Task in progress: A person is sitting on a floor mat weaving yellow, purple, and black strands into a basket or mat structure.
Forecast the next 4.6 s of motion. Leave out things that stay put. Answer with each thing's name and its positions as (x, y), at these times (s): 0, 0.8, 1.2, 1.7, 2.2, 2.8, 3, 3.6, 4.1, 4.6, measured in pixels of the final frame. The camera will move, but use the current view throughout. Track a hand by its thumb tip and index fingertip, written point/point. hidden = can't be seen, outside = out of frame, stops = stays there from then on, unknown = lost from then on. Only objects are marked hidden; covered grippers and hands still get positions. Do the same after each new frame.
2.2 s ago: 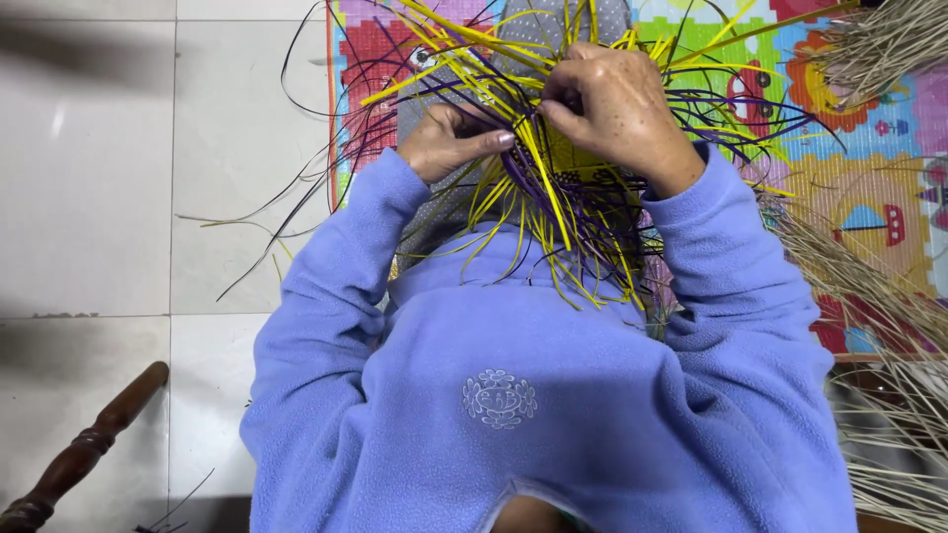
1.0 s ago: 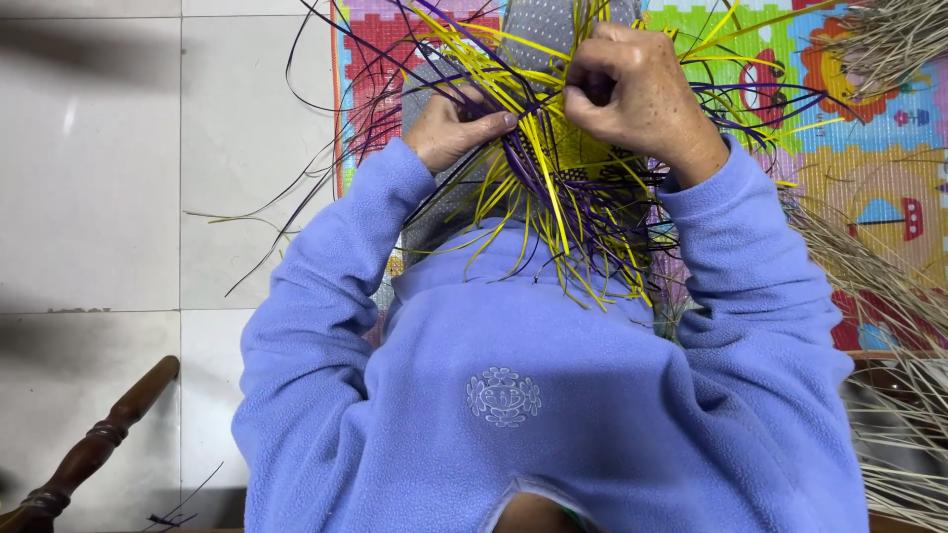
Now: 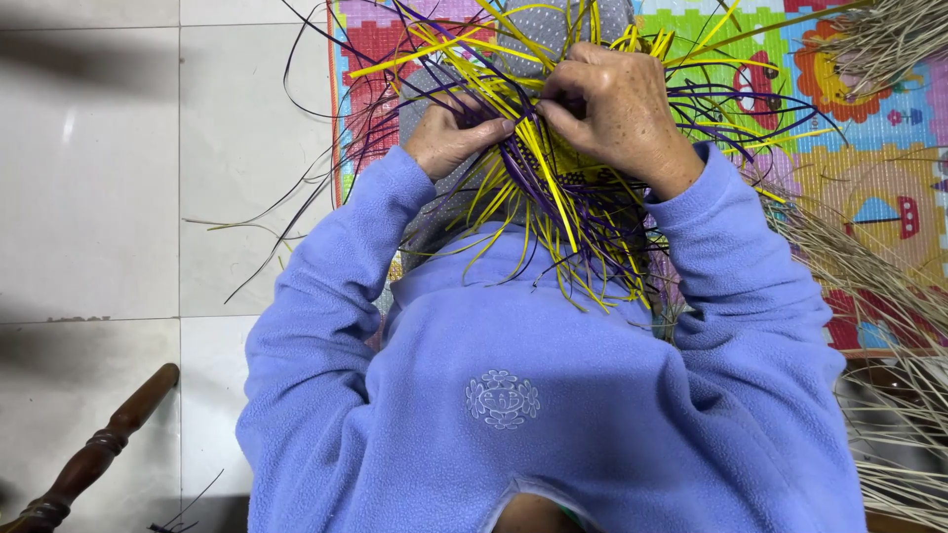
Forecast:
yellow and purple woven piece: (560, 144) (568, 140) (569, 146) (574, 131) (568, 129) (576, 133) (561, 131) (577, 135) (585, 133) (591, 142)
left hand: (506, 132)/(515, 115) (512, 128)/(514, 119) (509, 133)/(509, 123) (517, 135)/(519, 128) (520, 136)/(510, 137) (515, 131)/(511, 129) (515, 125)/(510, 122) (538, 135)/(531, 145) (532, 120)/(528, 130) (555, 124)/(551, 127)
right hand: (552, 104)/(558, 101) (551, 112)/(549, 99) (525, 110)/(524, 109) (545, 180)/(549, 192) (541, 176)/(543, 172) (498, 168)/(491, 169) (561, 154)/(559, 149) (590, 216)/(607, 194) (547, 128)/(553, 118) (569, 130)/(573, 116)

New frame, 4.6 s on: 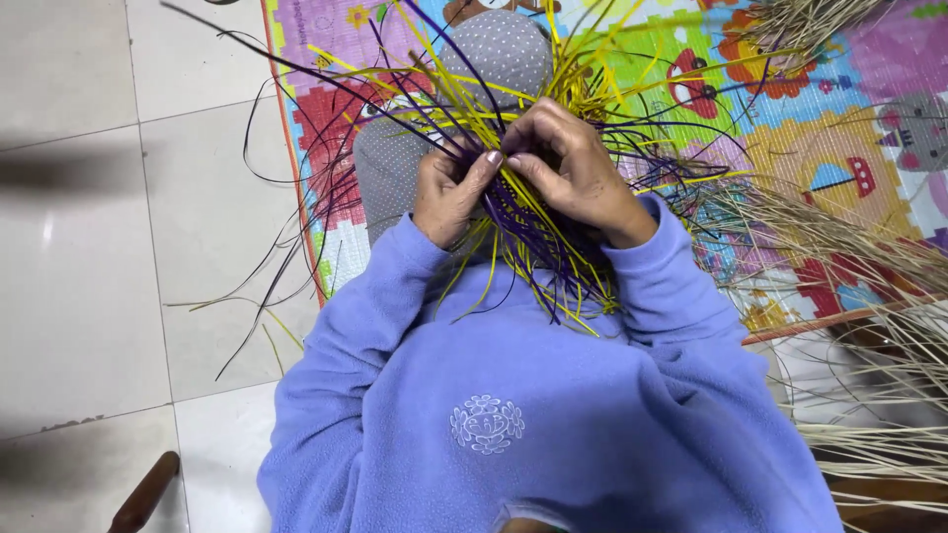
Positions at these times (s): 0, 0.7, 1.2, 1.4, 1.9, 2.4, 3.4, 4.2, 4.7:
left hand: (495, 154)/(493, 157) (481, 164)/(486, 151) (489, 152)/(483, 156) (489, 158)/(483, 158) (485, 153)/(481, 148) (484, 158)/(480, 151) (484, 174)/(479, 152) (479, 171)/(482, 161) (481, 163)/(478, 156)
right hand: (506, 159)/(507, 146) (507, 158)/(500, 140) (506, 164)/(512, 161) (506, 167)/(513, 158) (500, 179)/(510, 177) (503, 178)/(499, 178) (491, 161)/(477, 143) (495, 166)/(490, 152) (517, 171)/(502, 177)

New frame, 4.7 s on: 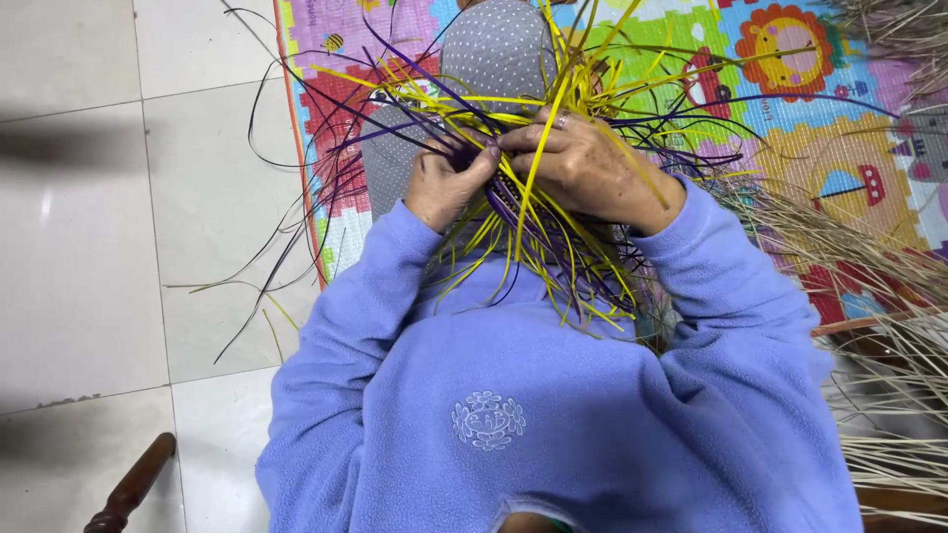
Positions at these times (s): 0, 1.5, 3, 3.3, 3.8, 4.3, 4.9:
left hand: (495, 155)/(492, 148) (490, 173)/(489, 172) (489, 154)/(485, 166) (474, 141)/(478, 179) (477, 182)/(482, 180) (480, 190)/(478, 185) (481, 177)/(483, 170)
right hand: (532, 164)/(517, 170) (501, 164)/(493, 157) (492, 143)/(499, 132) (512, 178)/(521, 161) (511, 173)/(506, 162) (483, 165)/(476, 151) (494, 175)/(496, 181)

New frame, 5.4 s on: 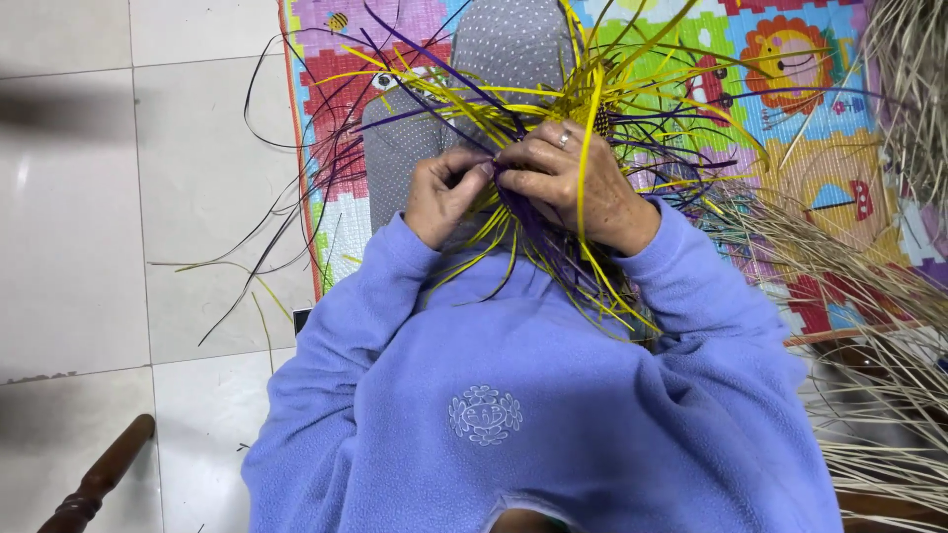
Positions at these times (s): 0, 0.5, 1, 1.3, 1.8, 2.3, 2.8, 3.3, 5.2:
yellow and purple woven piece: (551, 148) (552, 151) (549, 147) (551, 148) (548, 147) (556, 148) (555, 152) (559, 152) (532, 145)
left hand: (487, 172)/(493, 168) (494, 169)/(488, 177) (483, 161)/(486, 169) (494, 167)/(494, 161) (498, 175)/(492, 166) (508, 162)/(496, 176) (490, 147)/(481, 178) (518, 153)/(497, 157) (479, 142)/(486, 139)
right hand: (508, 179)/(504, 179) (492, 158)/(490, 151) (511, 169)/(503, 173) (525, 166)/(512, 170) (497, 157)/(506, 154) (523, 186)/(513, 182) (498, 243)/(503, 237) (498, 248)/(501, 238) unknown

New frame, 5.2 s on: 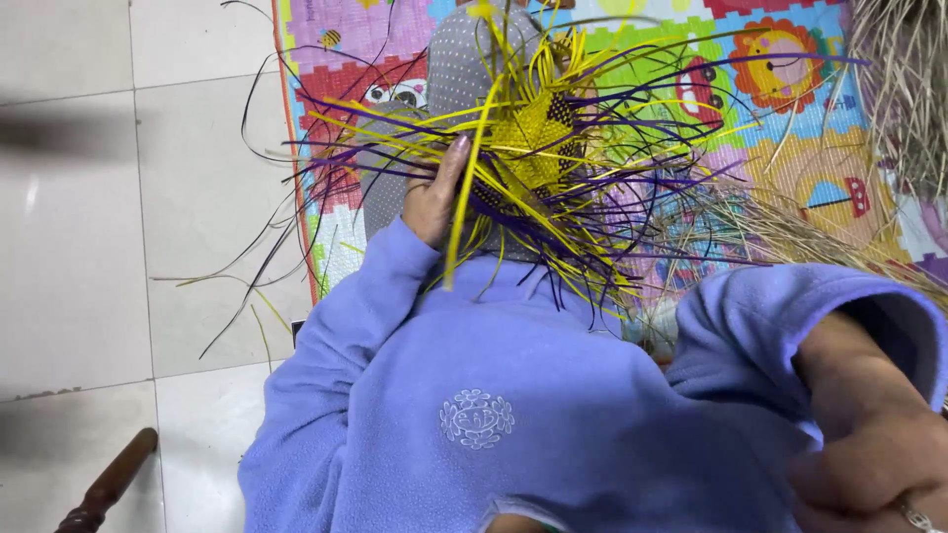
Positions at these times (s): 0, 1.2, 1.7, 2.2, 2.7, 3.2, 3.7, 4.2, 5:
yellow and purple woven piece: (521, 148) (546, 134) (546, 134) (546, 134) (546, 134) (553, 130) (551, 136) (550, 132) (537, 134)
dark purple strand: hidden hidden (288, 222) (295, 234) (319, 223) hidden hidden hidden (704, 155)
left hand: (469, 147)/(475, 144) (293, 239)/(286, 237) (300, 238)/(292, 235) (292, 228)/(272, 186) (312, 252)/(320, 231) (423, 195)/(412, 170) (520, 129)/(519, 134) (523, 125)/(513, 140) (494, 121)/(490, 133)

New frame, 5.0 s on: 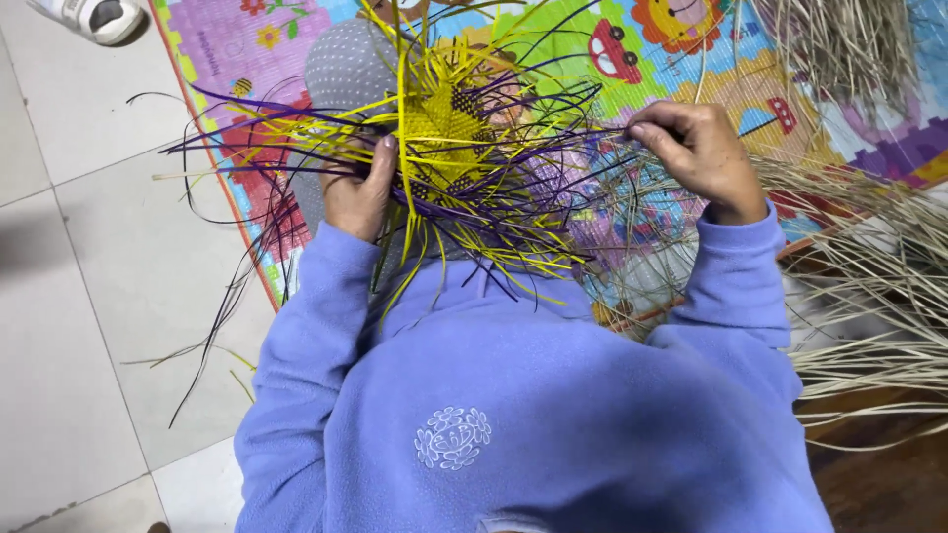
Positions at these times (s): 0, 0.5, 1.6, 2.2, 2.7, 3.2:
yellow and purple woven piece: (437, 145) (428, 136) (424, 154) (411, 152) stops
dark purple strand: (592, 132) (661, 90) hidden hidden hidden hidden
dark purple strand: hidden hidden hidden hidden (262, 270) (245, 258)
left hand: (384, 145)/(387, 156) (379, 144)/(374, 163) (354, 148)/(374, 154) (312, 293)/(282, 269) (262, 300)/(262, 295) (251, 279)/(246, 272)
right hand: (635, 127)/(625, 133) (768, 72)/(763, 65) (389, 226)/(422, 222) (480, 191)/(512, 205) (500, 170)/(534, 189) (487, 192)/(520, 202)

